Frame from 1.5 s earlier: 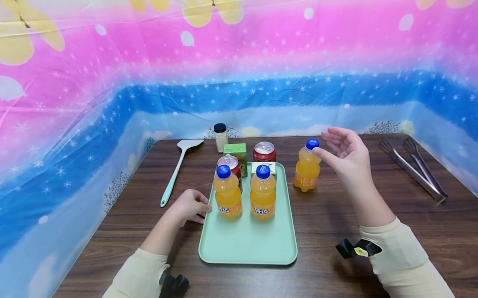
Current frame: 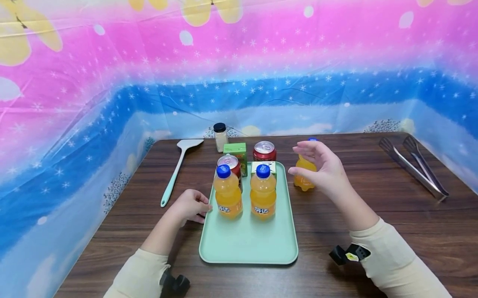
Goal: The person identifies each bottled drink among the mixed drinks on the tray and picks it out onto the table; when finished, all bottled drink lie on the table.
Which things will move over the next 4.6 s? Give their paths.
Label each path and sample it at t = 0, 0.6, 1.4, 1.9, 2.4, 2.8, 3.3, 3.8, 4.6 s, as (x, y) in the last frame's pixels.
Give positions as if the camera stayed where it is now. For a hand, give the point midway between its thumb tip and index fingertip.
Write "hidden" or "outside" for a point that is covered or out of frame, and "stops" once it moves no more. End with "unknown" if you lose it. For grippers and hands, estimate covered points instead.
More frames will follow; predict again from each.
right hand: (288, 156) (281, 162) (277, 166) (277, 167) (274, 169) (273, 170) (271, 171) (268, 173) (265, 174)

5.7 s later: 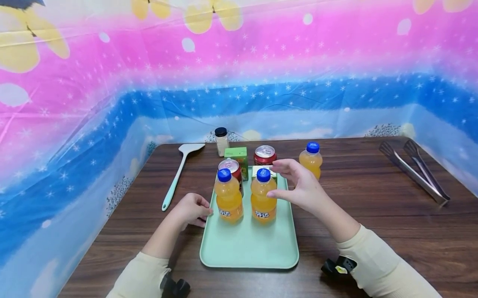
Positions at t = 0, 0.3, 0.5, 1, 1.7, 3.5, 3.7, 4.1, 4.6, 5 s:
right hand: (264, 177) (262, 177) (261, 177) (259, 178) (257, 180) (254, 184) stops

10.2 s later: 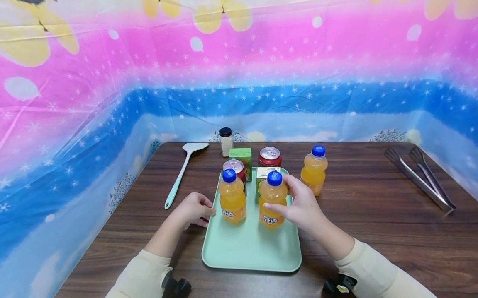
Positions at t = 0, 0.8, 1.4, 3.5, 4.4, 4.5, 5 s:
orange soda bottle with blue cap: (273, 202) (276, 203) (278, 204) (289, 203) (292, 203) (292, 203) (296, 202)
right hand: (263, 189) (266, 190) (268, 191) (279, 191) (283, 191) (283, 191) (287, 190)

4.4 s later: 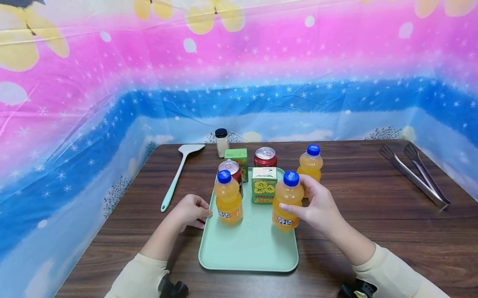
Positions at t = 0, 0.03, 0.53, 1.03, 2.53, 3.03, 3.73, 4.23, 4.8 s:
orange soda bottle with blue cap: (288, 203) (288, 203) (292, 202) (296, 202) (307, 200) (310, 198) (313, 197) stops
right hand: (278, 191) (278, 191) (282, 190) (286, 189) (297, 186) (299, 185) (303, 183) stops

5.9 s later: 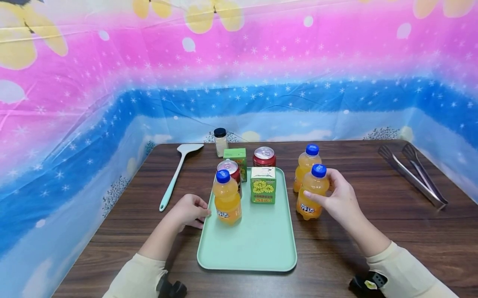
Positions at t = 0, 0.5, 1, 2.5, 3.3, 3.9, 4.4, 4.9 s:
right hand: (303, 180) (303, 179) (307, 174) (325, 163) (309, 180) (297, 188) (289, 194) (285, 198)

